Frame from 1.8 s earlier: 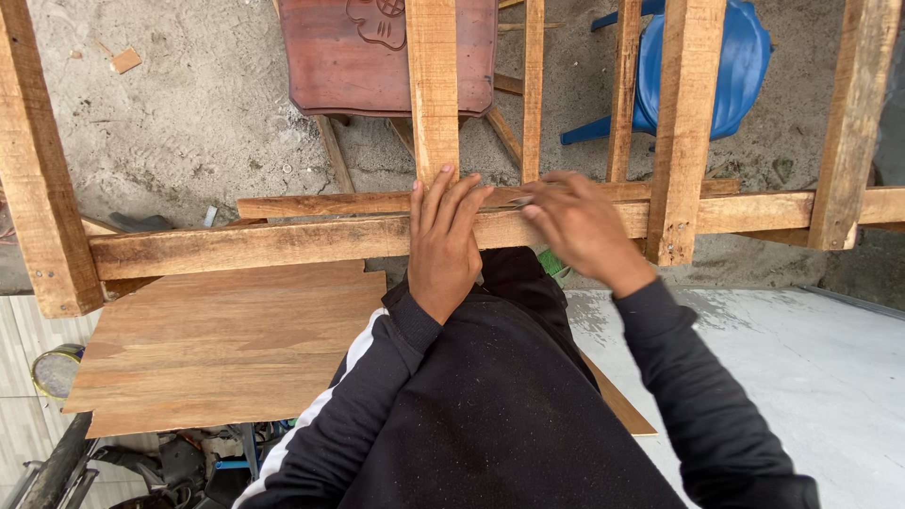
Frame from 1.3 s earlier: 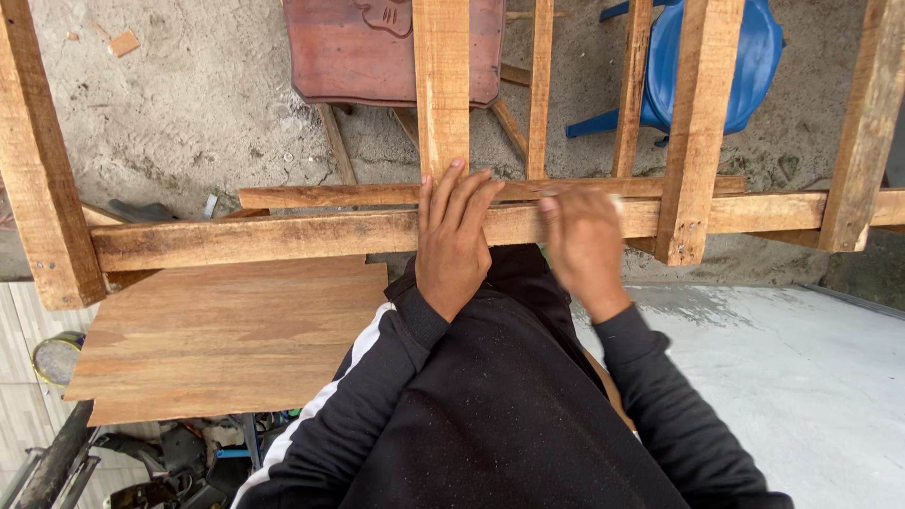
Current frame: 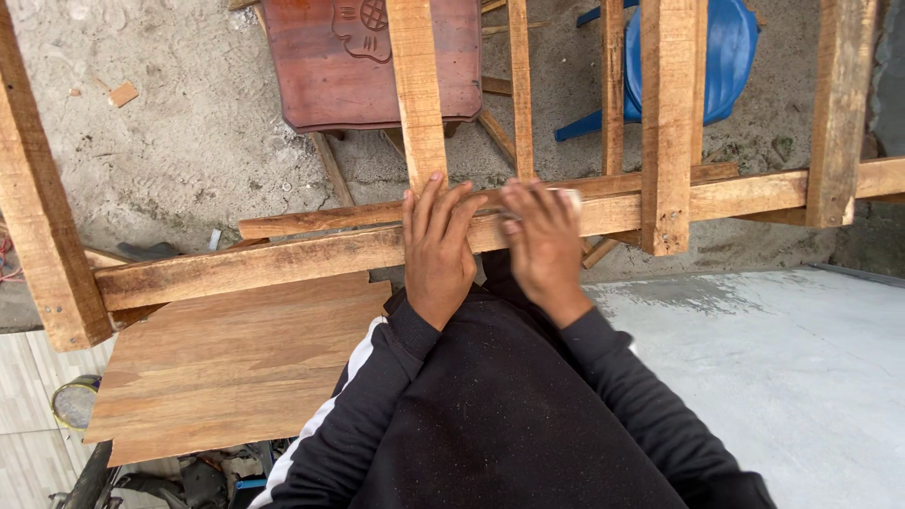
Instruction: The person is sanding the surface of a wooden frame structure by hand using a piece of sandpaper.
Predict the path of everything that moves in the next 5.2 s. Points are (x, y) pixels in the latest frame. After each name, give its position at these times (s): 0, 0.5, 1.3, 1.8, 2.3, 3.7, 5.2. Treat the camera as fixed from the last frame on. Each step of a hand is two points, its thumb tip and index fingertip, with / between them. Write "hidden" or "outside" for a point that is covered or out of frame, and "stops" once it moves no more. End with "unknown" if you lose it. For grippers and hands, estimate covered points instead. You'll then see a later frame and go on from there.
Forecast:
folded brown sandpaper: (546, 205) (547, 207) (561, 208) (570, 210) (582, 227) (535, 227) (607, 197)
left hand: (456, 228)/(480, 195) (485, 231)/(486, 210) (465, 224)/(472, 194) (467, 225)/(478, 198) (474, 224)/(484, 198) (474, 220)/(483, 196) (488, 230)/(490, 205)
right hand: (508, 223)/(505, 193) (527, 214)/(525, 199) (533, 224)/(540, 197) (576, 227)/(582, 198) (562, 234)/(581, 204) (520, 237)/(524, 213) (576, 218)/(576, 184)

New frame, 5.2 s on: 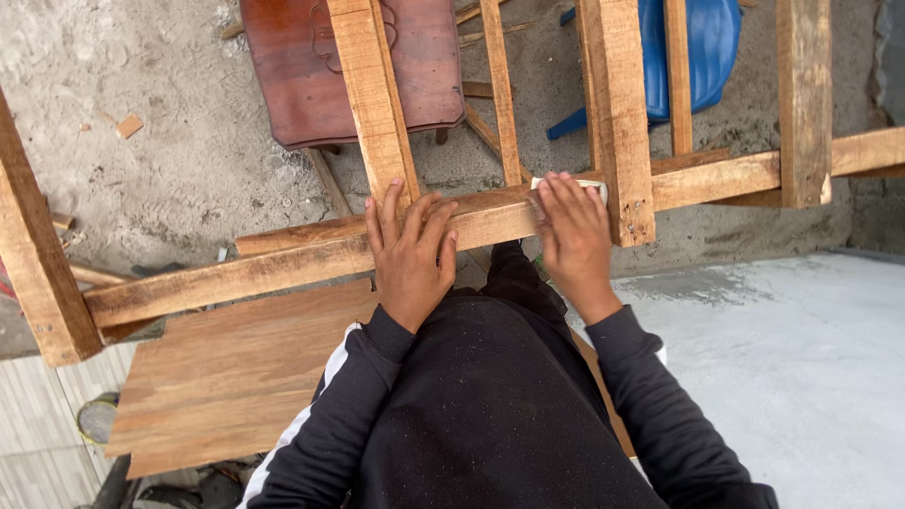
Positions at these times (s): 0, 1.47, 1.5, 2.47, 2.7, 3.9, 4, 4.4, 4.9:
folded brown sandpaper: (568, 191) (469, 213) (466, 214) (396, 236) (387, 234) (280, 245) (306, 239) (262, 244) (225, 267)
left hand: (450, 232)/(451, 207) (363, 250)/(359, 218) (364, 250)/(360, 218) (354, 256)/(343, 222) (314, 275)/(294, 244) (200, 278)/(202, 252) (196, 275)/(199, 250) (196, 277)/(201, 255) (170, 288)/(170, 256)
right hand: (540, 214)/(537, 180) (426, 226)/(428, 208) (422, 229)/(424, 209) (375, 261)/(358, 224) (367, 268)/(346, 235) (260, 257)/(285, 252) (293, 249)/(321, 256) (240, 255)/(266, 250) (222, 286)/(220, 257)

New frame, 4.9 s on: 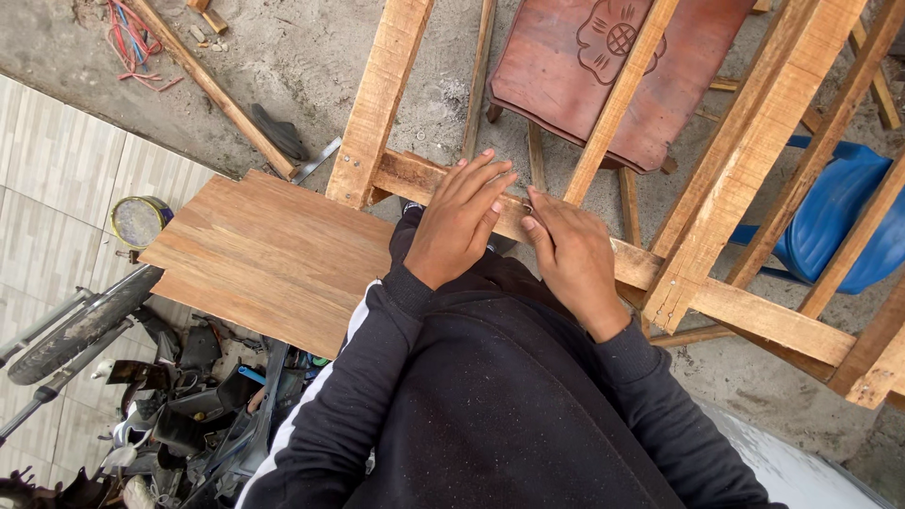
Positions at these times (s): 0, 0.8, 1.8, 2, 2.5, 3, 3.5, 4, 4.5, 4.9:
folded brown sandpaper: (540, 209) (479, 183) (482, 189) (554, 213) (509, 228) (572, 242) (590, 250) (566, 246) (509, 221) (495, 218)
left hand: (498, 202)/(512, 172) (404, 156)/(414, 137) (429, 163)/(444, 146) (426, 208)/(462, 185) (445, 235)/(484, 192) (468, 243)/(520, 213) (465, 230)/(521, 208) (410, 201)/(467, 194) (419, 199)/(463, 196) (416, 196)/(458, 195)
right hand: (530, 225)/(535, 196) (467, 183)/(470, 190) (459, 201)/(470, 169) (523, 203)/(538, 177) (481, 215)/(508, 184) (544, 241)/(567, 211) (570, 244)/(594, 223) (539, 239)/(567, 226) (486, 211)/(509, 195) (470, 201)/(496, 190)

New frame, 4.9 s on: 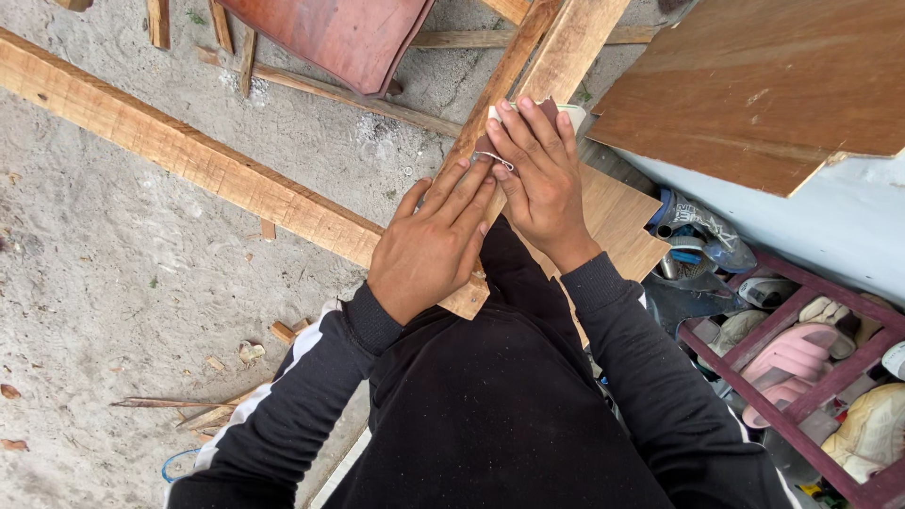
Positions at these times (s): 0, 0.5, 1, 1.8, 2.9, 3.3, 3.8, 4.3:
folded brown sandpaper: (525, 133) (519, 144) (510, 177) (452, 254) (433, 265) (442, 274) (433, 271) (411, 268)
left hand: (483, 227)/(490, 178) (471, 222)/(471, 190) (469, 221)/(472, 203) (419, 271)/(429, 256) (380, 246)/(399, 211) (370, 257)/(391, 211) (368, 248)/(390, 207) (305, 255)/(323, 199)
right hand: (498, 161)/(490, 126) (507, 170)/(496, 131) (479, 213)/(466, 171) (443, 277)/(443, 248) (384, 266)/(406, 230) (393, 276)/(420, 239) (374, 267)/(420, 237) (368, 265)/(429, 238)

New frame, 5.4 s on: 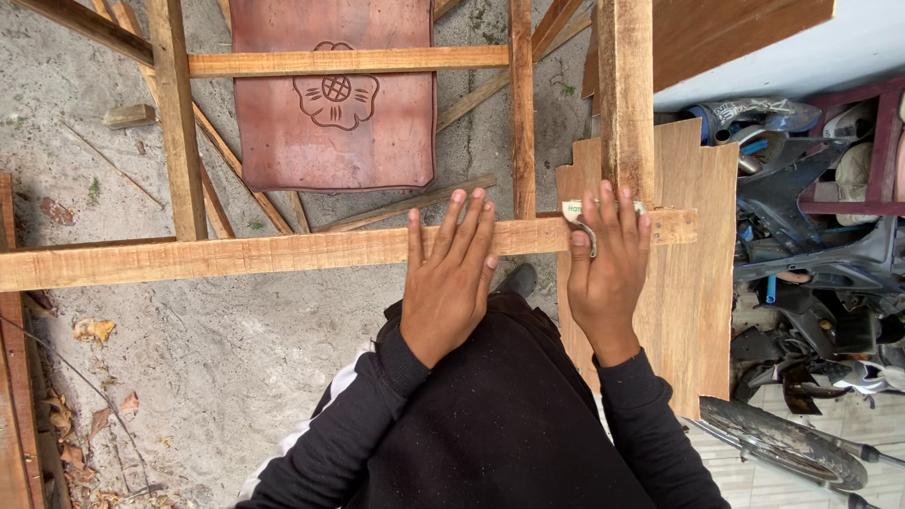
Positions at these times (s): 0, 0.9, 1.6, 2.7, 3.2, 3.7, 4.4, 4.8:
folded brown sandpaper: (597, 219) (593, 226) (619, 220) (612, 224) (609, 223) (621, 223) (582, 218) (559, 225)
left hand: (496, 257)/(490, 204) (481, 254)/(485, 208) (509, 248)/(514, 201) (467, 272)/(442, 207) (474, 263)/(449, 201) (471, 263)/(450, 202) (470, 230)/(466, 198) (485, 226)/(476, 183)
right hand: (581, 231)/(586, 191) (557, 221)/(563, 182) (586, 229)/(586, 192) (582, 225)/(586, 203) (582, 217)/(591, 204) (601, 218)/(622, 193) (543, 201)/(558, 203) (539, 192)/(543, 193)

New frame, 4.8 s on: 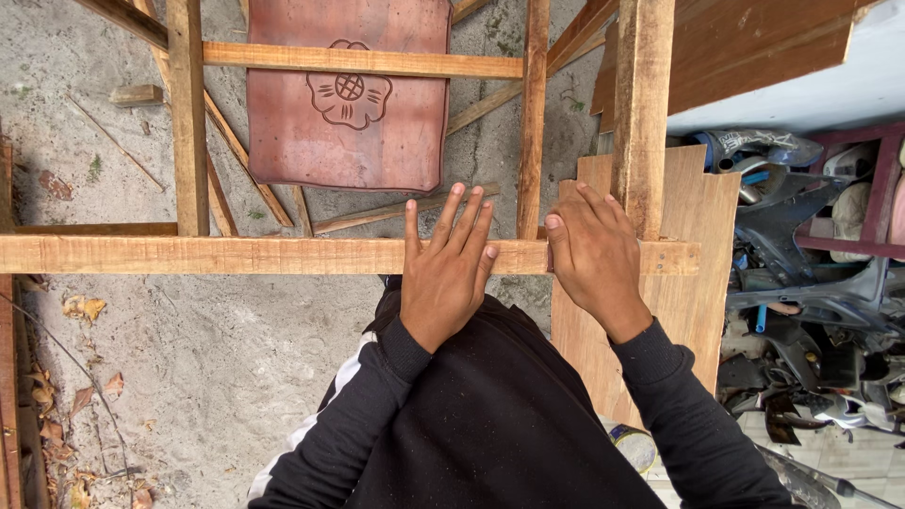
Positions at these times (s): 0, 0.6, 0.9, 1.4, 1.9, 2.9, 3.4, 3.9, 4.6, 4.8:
folded brown sandpaper: (568, 249) (536, 242) (558, 244) (504, 246) (497, 246) (459, 246) (472, 240) (482, 230) (469, 227) (422, 232)
left hand: (496, 245)/(490, 201) (453, 238)/(450, 212) (417, 237)/(413, 206) (414, 231)/(410, 206) (395, 231)/(396, 214) stops
right hand: (552, 216)/(554, 215) (463, 222)/(475, 219) (488, 212)/(499, 228) (431, 219)/(449, 218) (428, 213)/(452, 242) (435, 236)/(459, 221) (469, 263)/(458, 227) (483, 241)/(487, 230) (464, 236)/(471, 229) (419, 245)/(426, 226)

